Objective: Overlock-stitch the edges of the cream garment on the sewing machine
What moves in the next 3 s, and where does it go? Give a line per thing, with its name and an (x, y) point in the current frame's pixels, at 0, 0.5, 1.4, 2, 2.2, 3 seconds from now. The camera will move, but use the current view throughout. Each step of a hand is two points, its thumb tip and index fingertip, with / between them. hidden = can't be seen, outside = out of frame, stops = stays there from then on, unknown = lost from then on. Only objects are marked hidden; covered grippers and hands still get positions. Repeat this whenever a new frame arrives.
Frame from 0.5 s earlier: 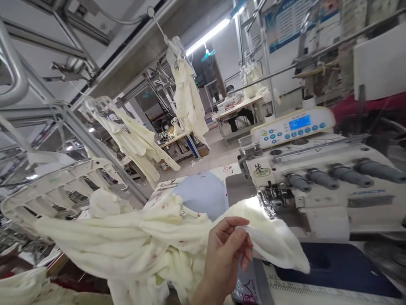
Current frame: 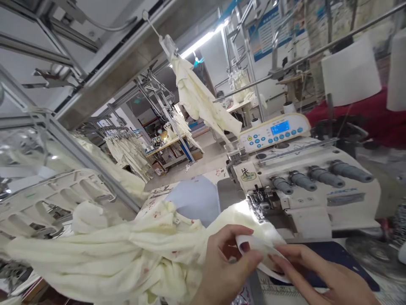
cream garment: (159, 254) (156, 245) (169, 238) (176, 237) (176, 235) (163, 233)
left hand: (259, 247)/(254, 236) (255, 218)/(258, 222) (247, 212)/(245, 217) (247, 205)/(242, 208) (247, 206)/(238, 210) (240, 232)/(240, 235)
right hand: (276, 263)/(274, 251) (292, 270)/(268, 249) (297, 261)/(267, 242) (285, 240)/(270, 231) (283, 237)/(273, 235) (278, 241)/(269, 233)

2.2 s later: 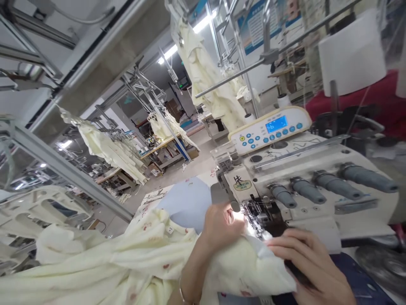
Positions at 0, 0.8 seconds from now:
cream garment: (159, 263) (138, 267)
left hand: (242, 219)/(232, 223) (233, 259)/(233, 264)

